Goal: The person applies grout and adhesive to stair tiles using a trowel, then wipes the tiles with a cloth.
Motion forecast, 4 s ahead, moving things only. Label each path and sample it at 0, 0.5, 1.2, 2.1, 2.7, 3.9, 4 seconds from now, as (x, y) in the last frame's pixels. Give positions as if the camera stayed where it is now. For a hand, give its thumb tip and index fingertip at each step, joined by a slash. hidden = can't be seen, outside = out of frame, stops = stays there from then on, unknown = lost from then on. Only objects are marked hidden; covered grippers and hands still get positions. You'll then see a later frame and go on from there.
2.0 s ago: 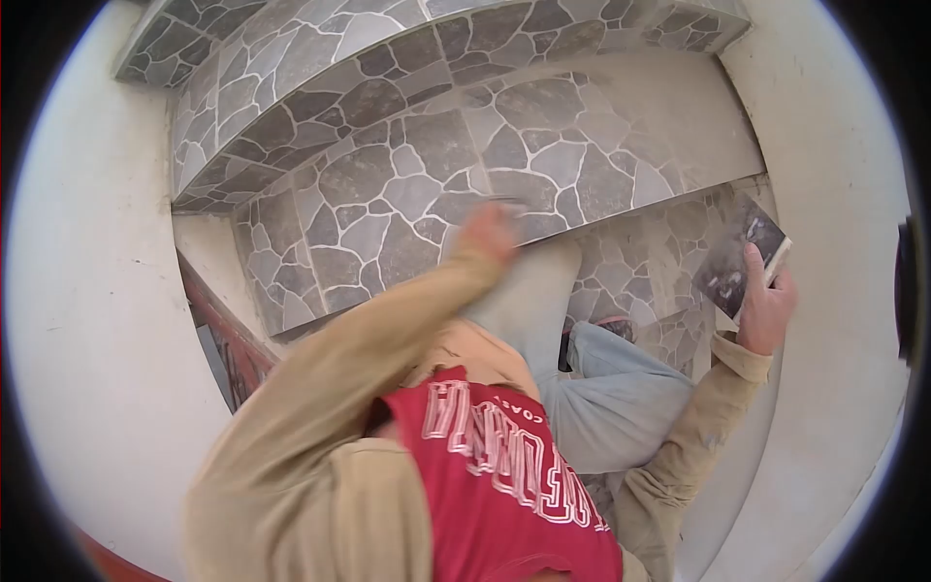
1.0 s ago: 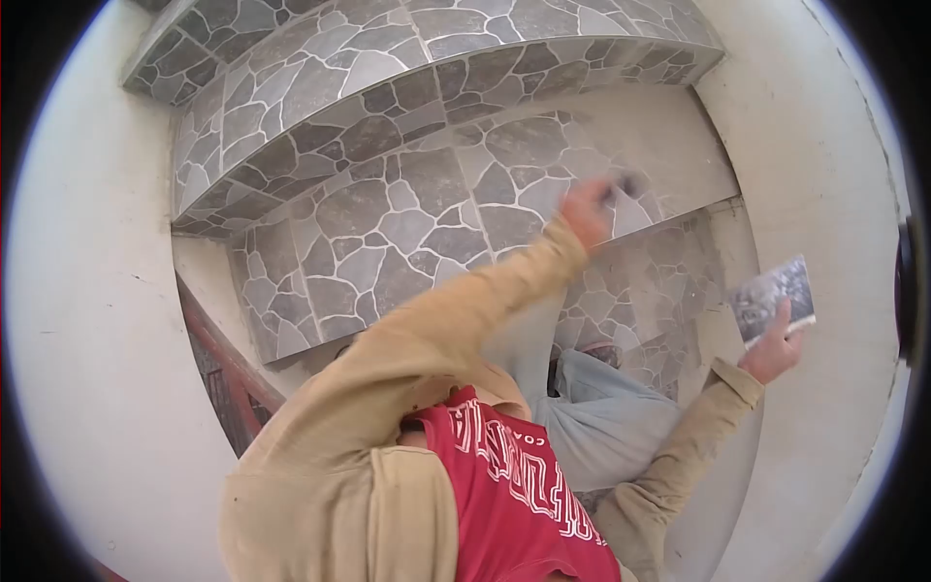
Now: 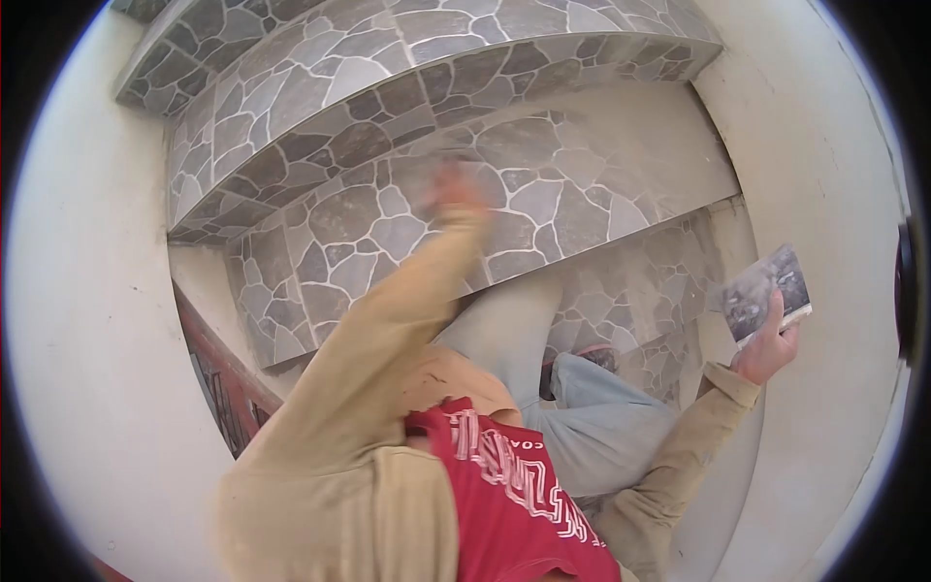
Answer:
black and white striped cloth: (454, 167) (358, 185) (608, 213) (473, 166) (250, 235) (500, 226) (539, 229)
flat metal scraper trowel: (765, 294) (788, 316) (788, 302) (758, 249) (753, 281) stops
left hand: (469, 180)/(457, 166) (367, 214)/(368, 204) (600, 230)/(601, 207) (451, 178)/(453, 156) (265, 234)/(251, 240) (508, 252)/(497, 233) (544, 250)/(534, 231)
right hand: (776, 293)/(774, 288) (800, 315)/(794, 324) (797, 300)/(792, 308) (774, 247)/(775, 244) (765, 281)/(765, 284) (768, 272)/(764, 272) (772, 274)/(767, 276)

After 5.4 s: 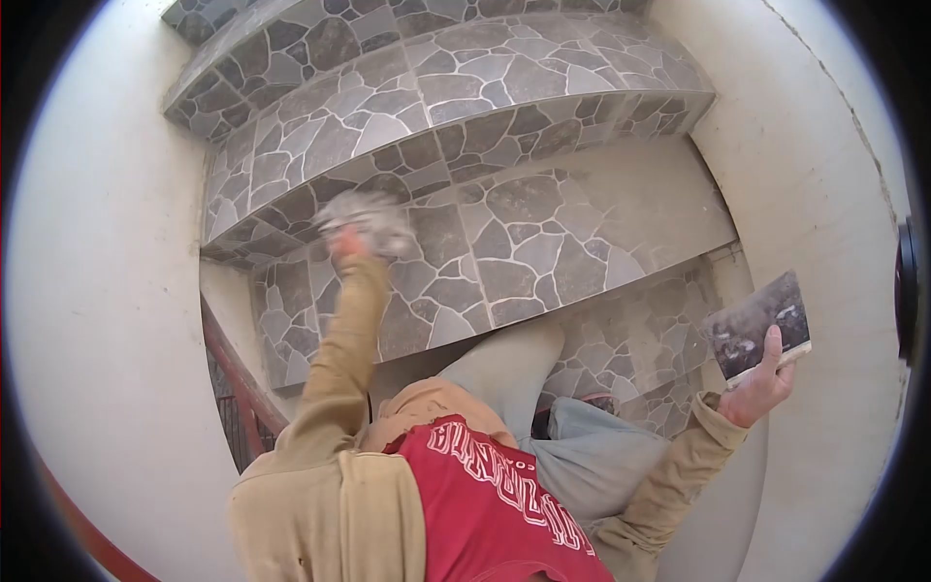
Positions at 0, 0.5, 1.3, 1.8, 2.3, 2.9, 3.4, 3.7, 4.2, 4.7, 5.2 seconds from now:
black and white striped cloth: (367, 223) (425, 202) (328, 245) (663, 190) (317, 258) (325, 252) stops
flat metal scraper trowel: (758, 326) (741, 317) (731, 313) (750, 316) (538, 246) (456, 203) (458, 204) (465, 190) (454, 215) (458, 205) (448, 214)
left hand: (359, 226)/(361, 230) (443, 202)/(429, 203) (346, 248)/(336, 237) (634, 190)/(651, 180) (343, 257)/(333, 243) (351, 237)/(330, 239) stops
right hand: (778, 329)/(777, 321) (759, 313)/(755, 307) (748, 314)/(748, 303) (766, 314)/(764, 305) (552, 257)/(541, 238) (452, 212)/(444, 204) (458, 205)/(452, 201) (463, 201)/(459, 195) (454, 215)/(446, 206) (458, 205)/(457, 201) (448, 212)/(444, 205)

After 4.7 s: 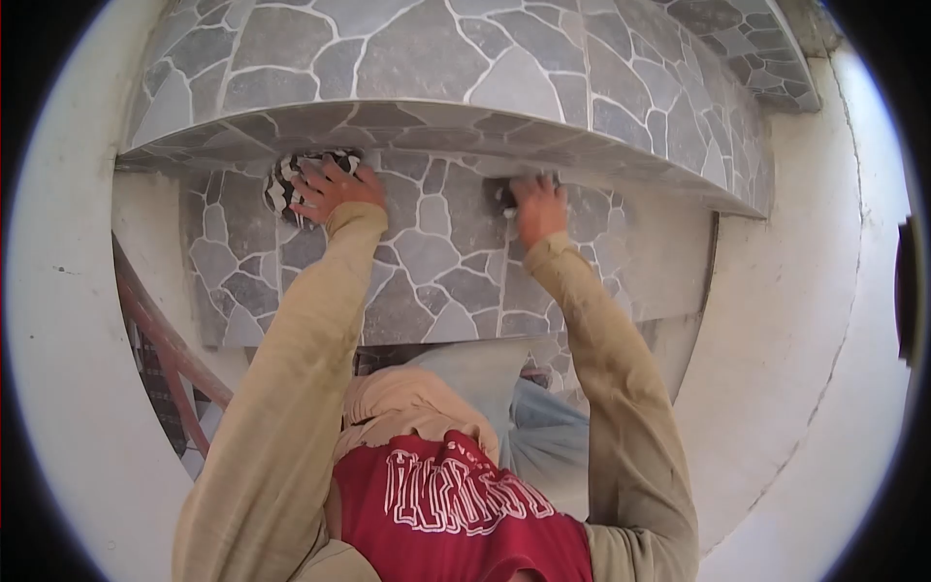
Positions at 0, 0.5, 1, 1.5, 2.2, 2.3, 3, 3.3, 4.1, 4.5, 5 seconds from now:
flat metal scraper trowel: (519, 194) (505, 199) (505, 192) (504, 164) (521, 164) (518, 179) (505, 160) (503, 164) (496, 171) (486, 190) (487, 187)
right hand: (521, 195)/(518, 186) (507, 198)/(504, 184) (505, 193)/(502, 178) (519, 173)/(514, 165) (533, 181)/(523, 168) (530, 184)/(520, 171) (516, 181)/(508, 166) (514, 181)/(505, 166) (499, 179)/(494, 170) (486, 196)/(480, 179) (476, 199)/(474, 179)

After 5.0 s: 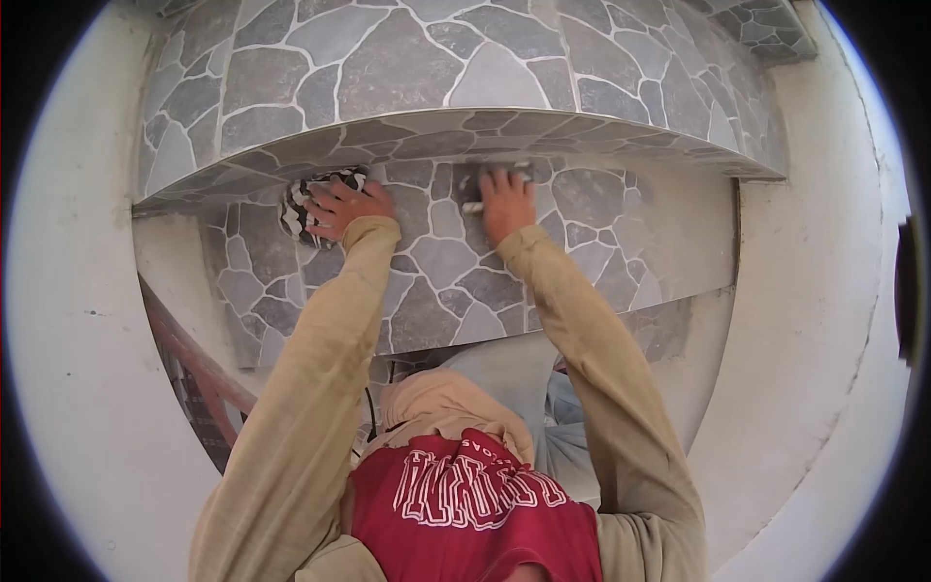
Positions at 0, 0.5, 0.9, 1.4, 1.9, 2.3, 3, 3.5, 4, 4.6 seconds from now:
flat metal scraper trowel: (493, 185) (497, 175) (495, 192) (496, 198) (527, 174) (546, 171) (588, 180) (517, 161) (486, 165) (462, 176)
right hand: (484, 198)/(479, 179) (487, 196)/(484, 174) (504, 193)/(501, 176) (510, 197)/(505, 180) (520, 187)/(516, 167) (547, 183)/(546, 173) (605, 184)/(600, 172) (539, 167)/(535, 160) (498, 169)/(493, 162) (456, 194)/(452, 178)

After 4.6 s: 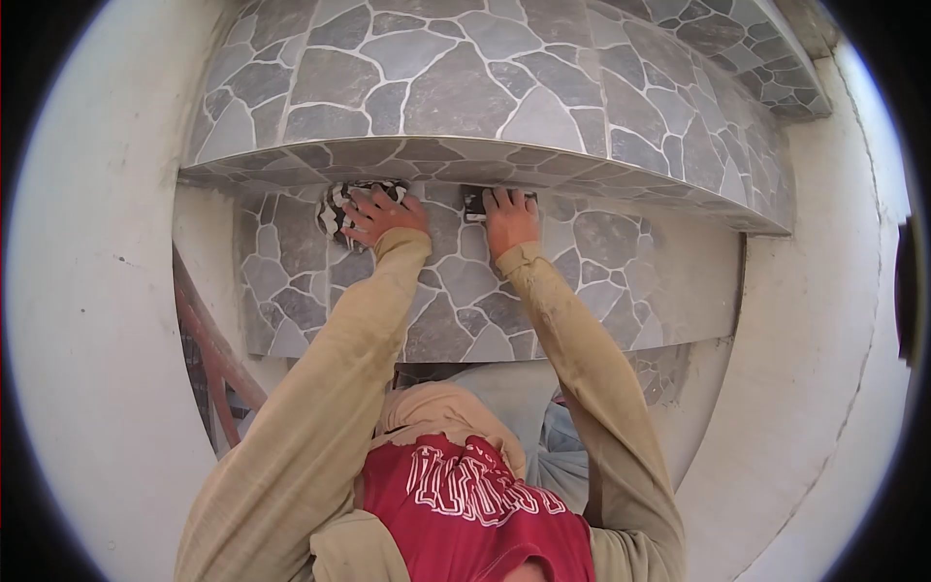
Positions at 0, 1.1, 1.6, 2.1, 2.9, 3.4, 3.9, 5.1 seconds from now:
black and white striped cloth: (356, 208) (638, 253) (388, 203) (685, 303) (585, 207) (453, 228) (709, 279) (579, 266)
flat metal scraper trowel: (496, 204) (712, 364) (727, 434) (729, 395) (724, 411) (723, 421) (728, 408) (729, 391)
left hand: (404, 199)/(371, 191) (653, 272)/(654, 257) (402, 203)/(393, 195) (671, 289)/(686, 286) (614, 229)/(618, 214) (451, 237)/(464, 222) (697, 272)/(706, 262) (582, 244)/(582, 229)
right hand: (488, 220)/(486, 204) (702, 381)/(714, 371) (718, 443)/(730, 437) (723, 403)/(733, 398) (719, 419)/(726, 412) (717, 428)/(722, 421) (724, 414)/(726, 411) (731, 389)/(721, 390)

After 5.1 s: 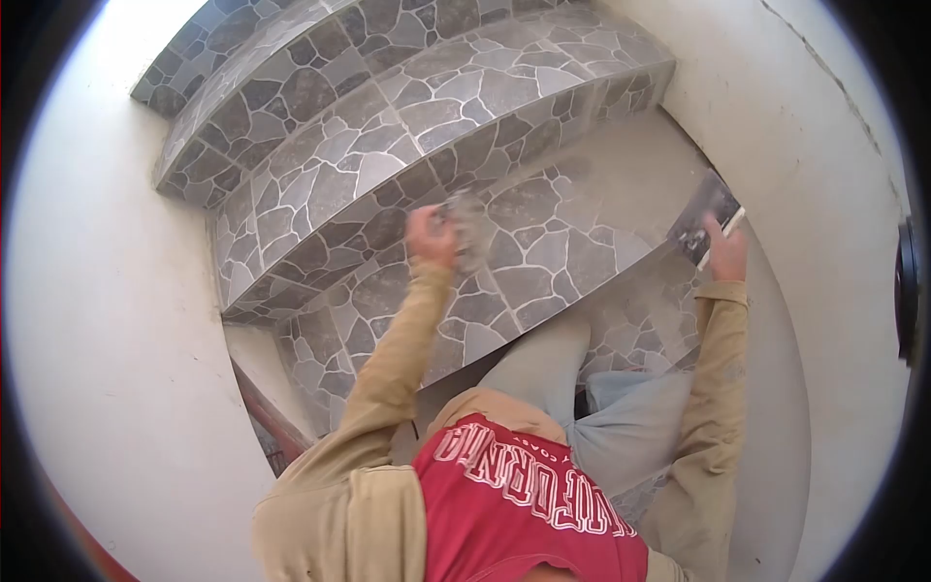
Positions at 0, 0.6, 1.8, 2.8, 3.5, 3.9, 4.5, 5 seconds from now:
black and white striped cloth: (460, 230) (378, 271) stops
flat metal scraper trowel: (707, 218) (445, 173) (448, 177) (483, 166) (472, 178) (426, 188) stops
left hand: (447, 214)/(438, 206) (394, 279)/(387, 267) stops
right hand: (702, 214)/(703, 226) (438, 205)/(448, 185) (444, 198)/(449, 181) (467, 174)/(475, 168) (455, 187)/(464, 179) (430, 199)/(439, 190) (417, 211)/(433, 183) (426, 214)/(438, 184)

